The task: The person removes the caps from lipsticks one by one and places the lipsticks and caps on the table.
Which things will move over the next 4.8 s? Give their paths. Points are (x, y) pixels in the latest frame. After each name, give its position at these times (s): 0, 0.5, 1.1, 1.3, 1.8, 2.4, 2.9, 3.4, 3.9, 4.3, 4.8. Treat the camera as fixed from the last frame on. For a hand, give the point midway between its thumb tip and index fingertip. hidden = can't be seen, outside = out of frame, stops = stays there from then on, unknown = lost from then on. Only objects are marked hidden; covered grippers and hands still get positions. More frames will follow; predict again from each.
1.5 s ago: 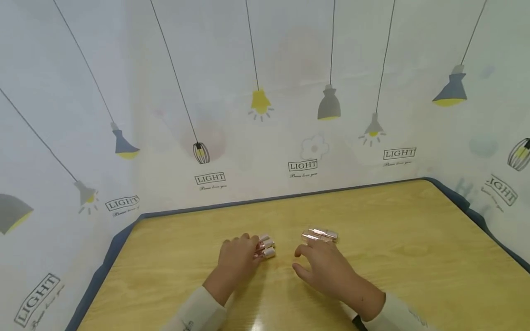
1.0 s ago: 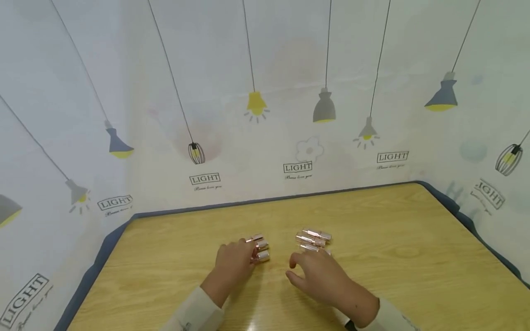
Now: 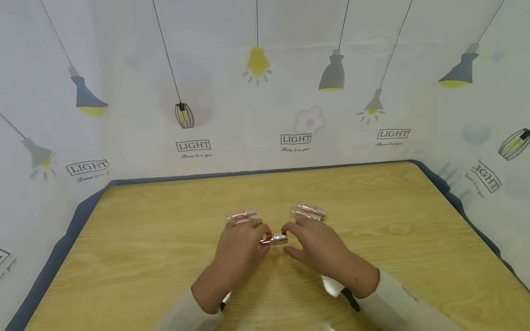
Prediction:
rose-gold lipstick with red tip: (275, 239) (279, 236) (280, 242) (281, 241) (281, 240) (282, 241) stops
left hand: (270, 237) (273, 236) (276, 240) (276, 240) (276, 240) (277, 242) stops

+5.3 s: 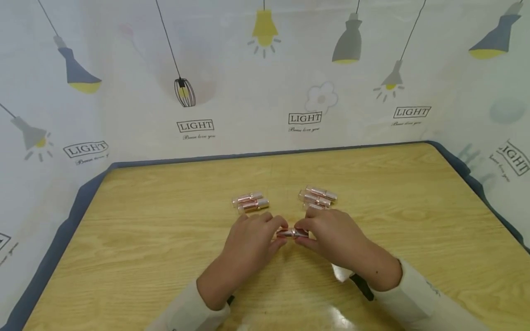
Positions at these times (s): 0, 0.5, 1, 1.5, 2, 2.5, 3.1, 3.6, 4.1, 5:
rose-gold lipstick with red tip: (293, 233) (296, 232) (301, 225) (304, 221) (304, 223) (300, 224) (293, 230) (290, 229) (291, 232) (291, 234)
left hand: (286, 233) (281, 232) (278, 228) (279, 231) (276, 233) stops
right hand: (296, 235) (299, 234) (305, 226) (306, 225) (303, 225) (298, 228) (291, 234) (287, 233) (291, 235) (319, 208)

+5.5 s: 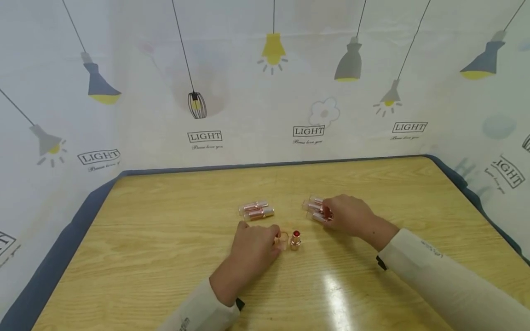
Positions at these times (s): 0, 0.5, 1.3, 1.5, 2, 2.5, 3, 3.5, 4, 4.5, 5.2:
rose-gold lipstick with red tip: (323, 218) (323, 219) (310, 231) (306, 235) (304, 239) (304, 237) (303, 238) (300, 235) (300, 235) (303, 235) (310, 223)
clear pink lipstick cap: (314, 215) (313, 216) (298, 228) (294, 233) (293, 239) (292, 237) (291, 238) (288, 235) (288, 234) (289, 235) (282, 221)
left hand: (280, 239) (279, 237) (294, 224) (298, 228) (297, 237) (296, 236) (295, 237) (291, 236) (291, 234) (293, 234) (284, 219)
right hand: (323, 220) (323, 222) (307, 233) (304, 237) (301, 242) (302, 239) (302, 239) (299, 237) (300, 235) (303, 233) (310, 221)

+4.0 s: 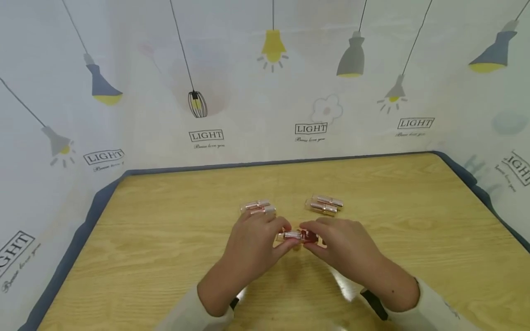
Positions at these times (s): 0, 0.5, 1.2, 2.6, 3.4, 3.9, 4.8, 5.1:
rose-gold lipstick with red tip: (301, 235) (304, 235) (311, 224) (312, 236) (308, 246) (306, 251) stops
clear pink lipstick cap: (289, 234) (290, 235) (283, 222) (274, 220) (281, 238) (285, 248) stops
left hand: (292, 234) (294, 234) (285, 219) (278, 218) (286, 237) (290, 247) stops
right hand: (301, 235) (304, 233) (311, 221) (309, 237) (305, 248) (303, 251) (301, 251) (306, 252)

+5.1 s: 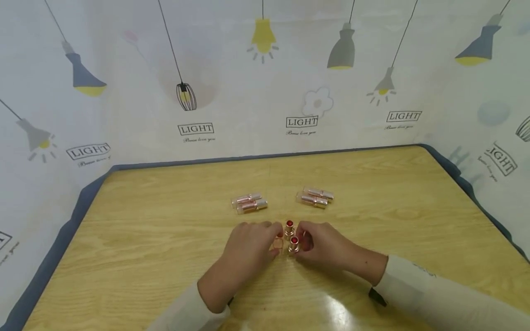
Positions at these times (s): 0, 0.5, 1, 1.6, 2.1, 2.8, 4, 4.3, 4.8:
rose-gold lipstick with red tip: (320, 192) (320, 192) (320, 192) (320, 193) (323, 189) (286, 223) (285, 226) stops
clear pink lipstick cap: (309, 189) (309, 189) (309, 189) (309, 190) (313, 185) (276, 221) (275, 226) stops
left hand: (280, 241) (280, 237) (279, 232) (277, 234) (279, 229) (283, 218) (282, 223) stops
right hand: (297, 245) (314, 205) (322, 194) (323, 196) (325, 194) (297, 221) (294, 225) stops

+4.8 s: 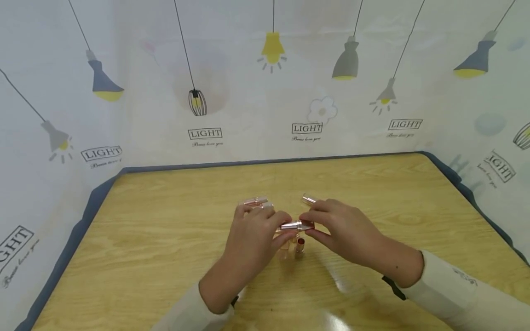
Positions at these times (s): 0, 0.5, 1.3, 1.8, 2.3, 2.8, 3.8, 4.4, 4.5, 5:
rose-gold lipstick with red tip: (297, 225) (298, 226) (300, 226) (308, 218) (302, 210) (300, 213) (295, 217) stops
clear pink lipstick cap: (287, 226) (287, 227) (286, 226) (282, 220) (272, 208) (270, 210) (278, 218) stops
left hand: (292, 226) (292, 227) (290, 226) (283, 219) (275, 210) (274, 213) (280, 220) (279, 220) (278, 220) (273, 213)
right hand: (303, 226) (304, 227) (306, 228) (311, 220) (305, 214) (300, 217) (296, 221) stops

